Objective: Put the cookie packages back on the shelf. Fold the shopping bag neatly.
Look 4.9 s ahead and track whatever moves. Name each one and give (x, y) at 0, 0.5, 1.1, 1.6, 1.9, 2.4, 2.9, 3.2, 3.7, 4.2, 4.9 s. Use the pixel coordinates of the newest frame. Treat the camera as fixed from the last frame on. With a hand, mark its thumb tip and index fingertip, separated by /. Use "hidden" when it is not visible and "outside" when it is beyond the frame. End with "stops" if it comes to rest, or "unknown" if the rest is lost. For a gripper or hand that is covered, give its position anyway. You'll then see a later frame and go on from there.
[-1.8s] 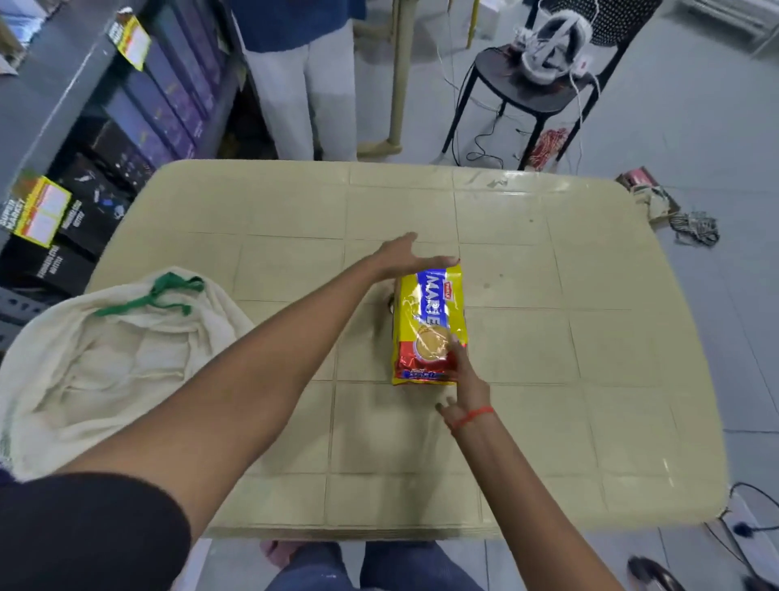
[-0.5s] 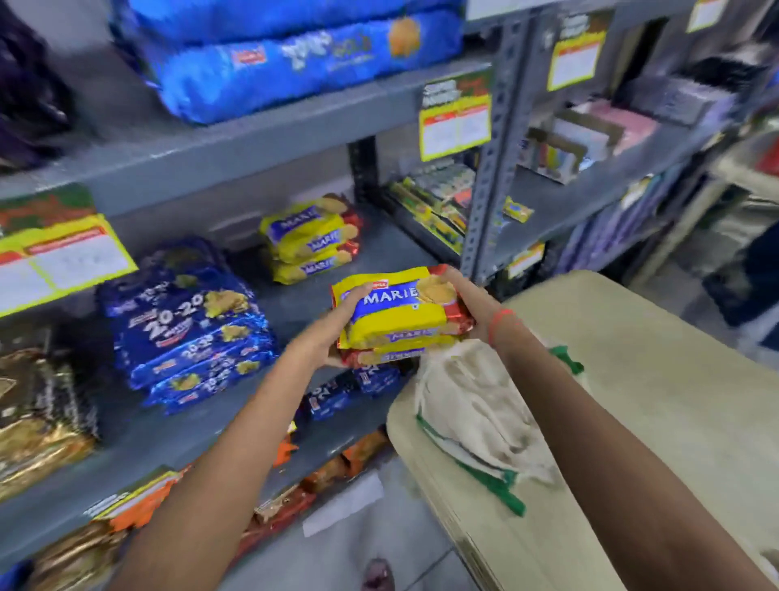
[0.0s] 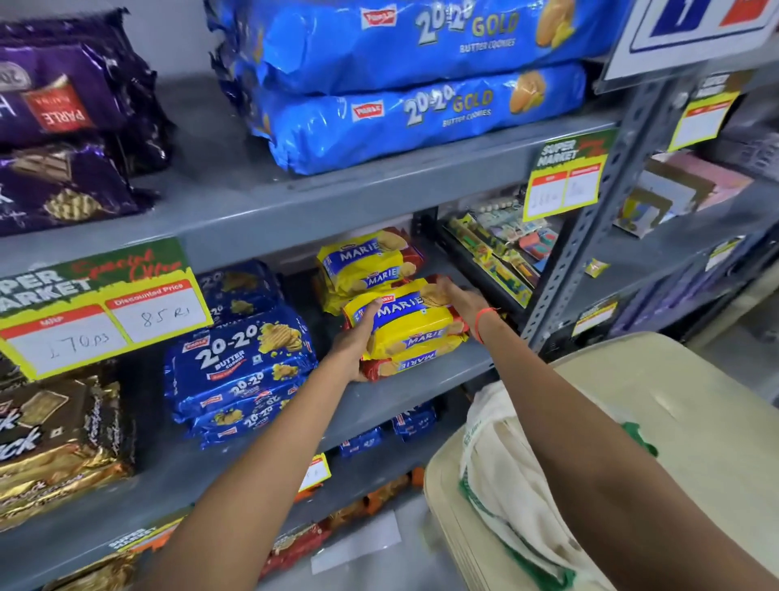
cream cloth shopping bag with green handles: (517, 487) (517, 487) (517, 487) (551, 474) (559, 477) (575, 491) (568, 495) (580, 501) (672, 499) outside outside
left hand: (386, 295)/(385, 326) (377, 300)/(380, 328) (488, 413)/(482, 420) (508, 415)/(499, 388) (522, 387)/(505, 387) (538, 391)/(511, 389) (542, 394)/(514, 403) (529, 386)/(514, 401) (586, 293)/(590, 297) (678, 245)/(670, 239) (583, 407)/(594, 426)
right hand: (435, 275)/(437, 296) (451, 274)/(462, 294) (565, 418)/(567, 432) (621, 534)/(662, 544) (685, 545)/(676, 547) (699, 579)/(695, 577) (621, 537)/(645, 531) (723, 517)/(719, 520) outside outside outside

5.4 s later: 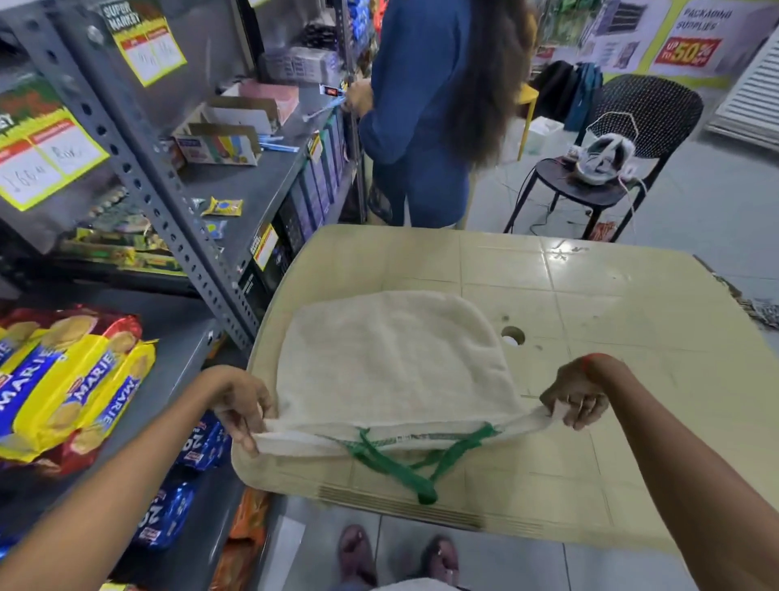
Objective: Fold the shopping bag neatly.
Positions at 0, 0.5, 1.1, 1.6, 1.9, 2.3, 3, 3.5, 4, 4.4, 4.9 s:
cream cloth shopping bag with green handles: (392, 375) (393, 346) (389, 348) (407, 364) (414, 369) (416, 359) (417, 392) (424, 368) (420, 363) (412, 410) (412, 407)
left hand: (257, 435)/(268, 429) (273, 314)/(274, 319) (308, 331)/(291, 327) (344, 438)/(336, 435) (360, 424)/(331, 406) (339, 451)/(338, 453) (392, 373)/(383, 369) (414, 380)/(411, 343) (384, 402)/(389, 386) (381, 382)/(367, 387) (405, 444)/(415, 399)
right hand: (550, 411)/(565, 417) (498, 284)/(503, 299) (405, 370)/(418, 365) (437, 331)/(422, 311) (406, 373)/(407, 355) (415, 471)/(406, 467) (449, 377)/(460, 385) (421, 370)/(436, 341) (426, 402)/(426, 389) (438, 395)/(448, 407) (411, 433)/(429, 396)

